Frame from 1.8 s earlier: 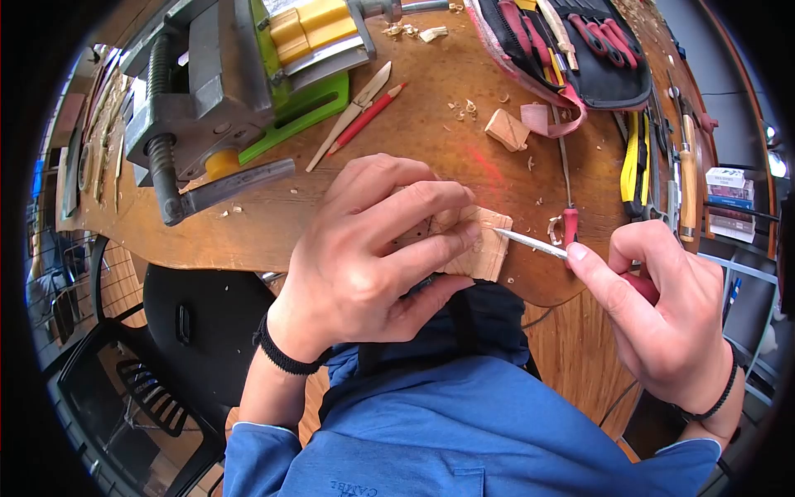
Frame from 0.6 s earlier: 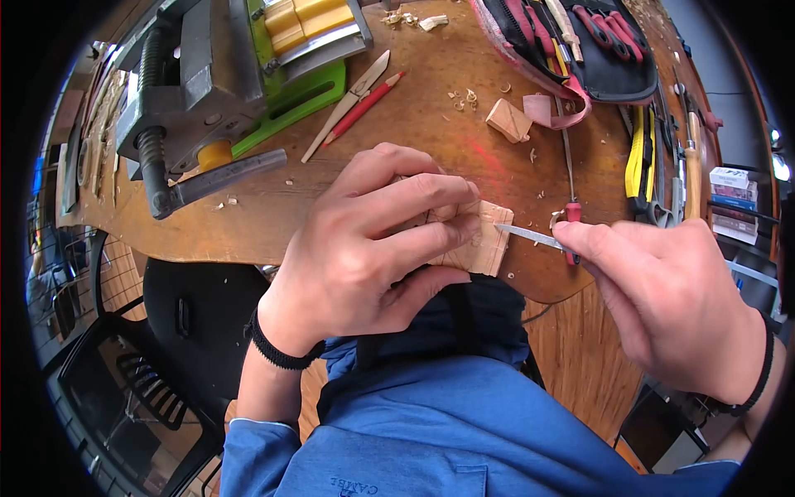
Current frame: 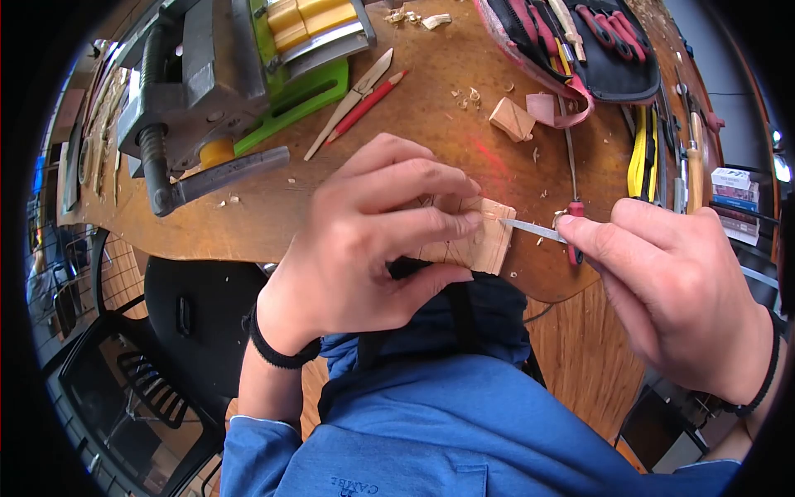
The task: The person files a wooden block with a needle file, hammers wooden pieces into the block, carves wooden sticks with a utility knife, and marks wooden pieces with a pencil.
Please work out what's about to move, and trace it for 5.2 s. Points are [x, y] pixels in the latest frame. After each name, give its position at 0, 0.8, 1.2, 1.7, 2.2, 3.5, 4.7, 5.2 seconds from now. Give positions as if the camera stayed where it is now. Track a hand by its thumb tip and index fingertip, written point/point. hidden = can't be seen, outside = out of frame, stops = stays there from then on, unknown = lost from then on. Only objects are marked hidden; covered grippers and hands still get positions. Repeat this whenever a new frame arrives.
needle file with red handle: [559, 236] [556, 230] [551, 229] [547, 233] [558, 236] [532, 231] stops
wooden block with pencil lines and holes: [465, 235] [451, 237] [452, 229] [451, 227] [452, 227] [442, 220] stops
left hand: [452, 279]/[476, 223] [441, 268]/[473, 217] [442, 267]/[478, 206] [448, 268]/[469, 187] [449, 267]/[476, 193] [452, 268]/[466, 185] [445, 276]/[477, 201] [450, 271]/[476, 182]
right hand: [609, 259]/[577, 229] [610, 251]/[573, 224] [606, 242]/[570, 220] [601, 225]/[567, 221] [583, 244]/[554, 231] [565, 253]/[532, 215] [561, 265]/[527, 222] [580, 283]/[546, 223]

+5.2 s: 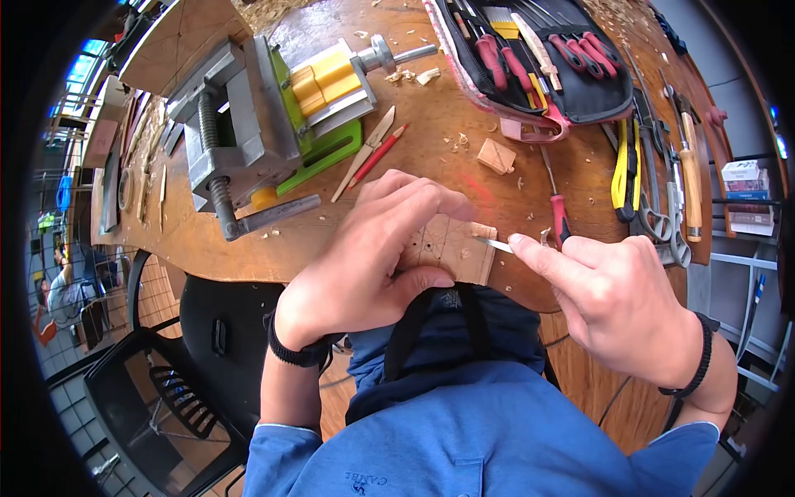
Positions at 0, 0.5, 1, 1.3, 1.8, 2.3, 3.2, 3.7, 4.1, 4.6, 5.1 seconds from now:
left hand: [449, 286]/[463, 212] [450, 284]/[473, 198] [446, 284]/[469, 214] [450, 284]/[460, 234] [451, 286]/[459, 239] [448, 290]/[444, 245] [446, 286]/[457, 221] [450, 289]/[461, 215] stops
right hand: [563, 289]/[525, 240] [568, 275]/[516, 235] [546, 277]/[506, 237] [561, 285]/[518, 242] [563, 285]/[521, 240] [557, 278]/[522, 241] [550, 281]/[513, 246] [556, 289]/[511, 247] [552, 289]/[508, 251] [568, 286]/[512, 244] [570, 286]/[515, 245]

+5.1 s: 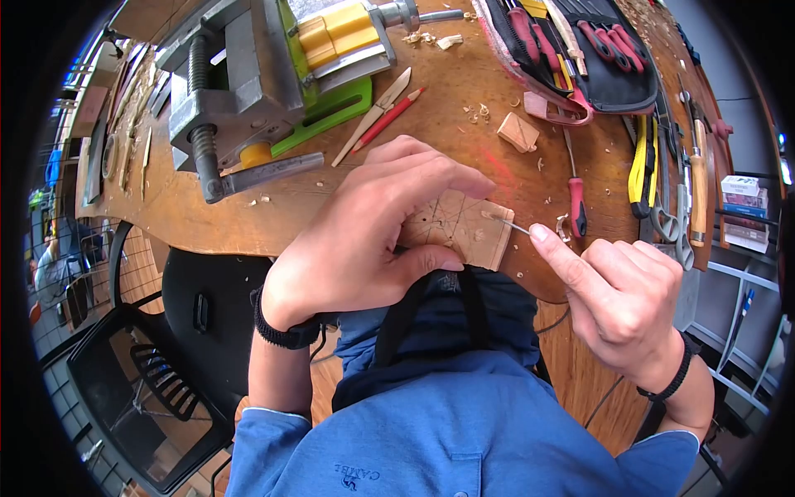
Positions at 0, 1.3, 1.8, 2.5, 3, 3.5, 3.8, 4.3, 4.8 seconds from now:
needle file with red handle: [534, 236] [515, 214] [523, 229] [526, 228] [511, 223] [534, 226] stops
right hand: [586, 278]/[538, 229] [589, 250]/[541, 205] [583, 271]/[531, 216] [593, 274]/[534, 222] [571, 252]/[516, 217] [589, 245]/[544, 225] [606, 271]/[551, 230] [599, 268]/[544, 229] [600, 269]/[542, 228]

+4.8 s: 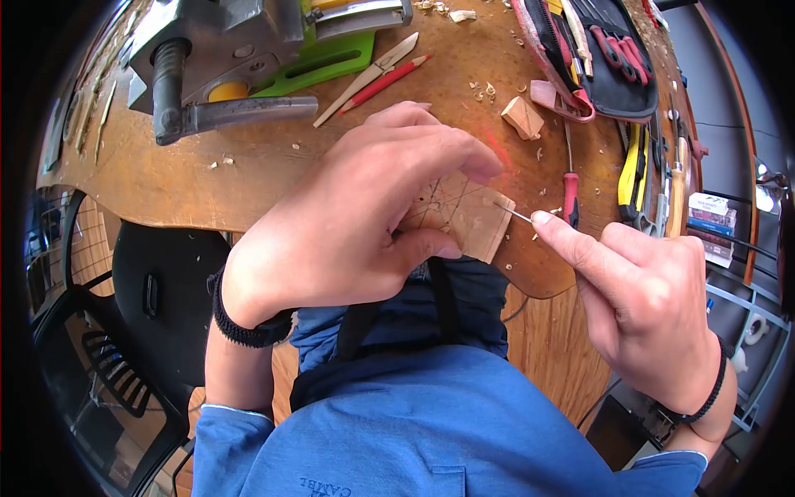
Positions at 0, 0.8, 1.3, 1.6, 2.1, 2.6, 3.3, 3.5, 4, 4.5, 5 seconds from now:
right hand: [598, 267]/[548, 220] [597, 266]/[548, 213] [594, 218]/[552, 204] [575, 235]/[541, 209] [591, 244]/[550, 216] [600, 262]/[547, 215] [596, 259]/[548, 210] [595, 245]/[549, 211] [593, 227]/[545, 206] [596, 253]/[552, 216] [589, 265]/[539, 212]

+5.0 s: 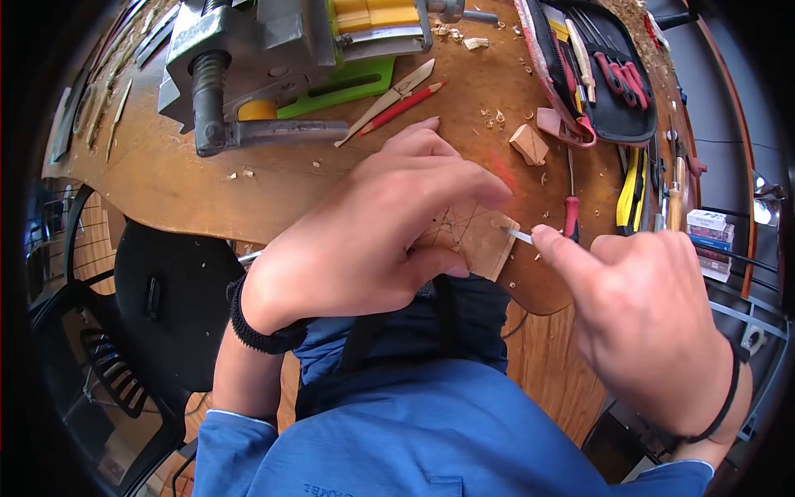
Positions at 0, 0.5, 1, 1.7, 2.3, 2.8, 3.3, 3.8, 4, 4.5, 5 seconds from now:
needle file with red handle: [534, 241] [536, 235] [537, 244] [560, 250] [536, 242] [536, 246] [524, 233] [552, 250] [519, 237] [525, 236] [536, 235]
wooden block with pencil lines and holes: [468, 235] [468, 231] [467, 234] [469, 236] [459, 231] [458, 230] [459, 232] [457, 234] [455, 231] stops
left hand: [453, 272]/[502, 196] [452, 265]/[502, 192] [454, 275]/[497, 202] [461, 279]/[493, 200] [447, 272]/[492, 197] [446, 274]/[493, 196] [446, 268]/[495, 195] [443, 263]/[497, 197] [441, 259]/[493, 193] [439, 262]/[487, 185] [441, 265]/[486, 187]
right hand: [588, 283]/[543, 234] [563, 270]/[536, 223] [588, 281]/[546, 234] [582, 287]/[550, 235] [560, 261]/[530, 235] [571, 273]/[544, 236] [574, 282]/[561, 236] [566, 285]/[536, 229] [561, 289]/[530, 232] [567, 277]/[529, 220] [577, 276]/[545, 222]

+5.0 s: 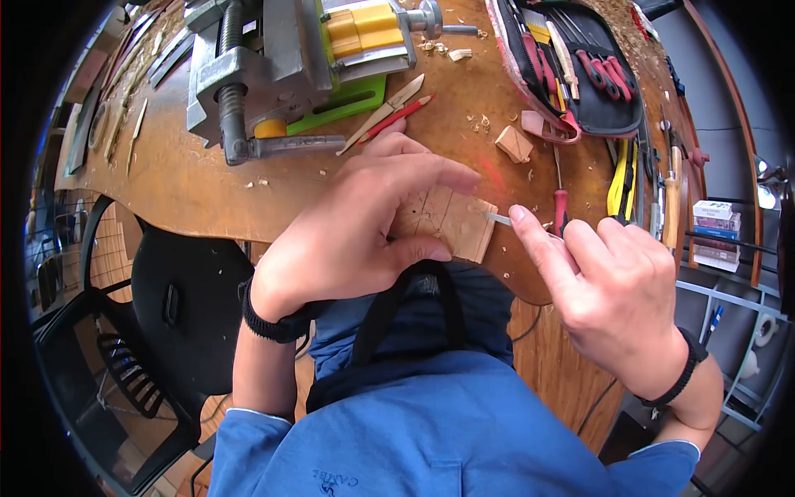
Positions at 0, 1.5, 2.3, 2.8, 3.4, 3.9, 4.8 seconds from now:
needle file with red handle: [522, 225] [513, 217] [504, 220] [510, 222] [512, 230] [503, 226] [501, 224]
right hand: [564, 262]/[528, 213] [571, 253]/[523, 201] [568, 250]/[526, 204] [560, 249]/[512, 219] [563, 261]/[518, 220] [545, 261]/[502, 219] [555, 253]/[502, 217]

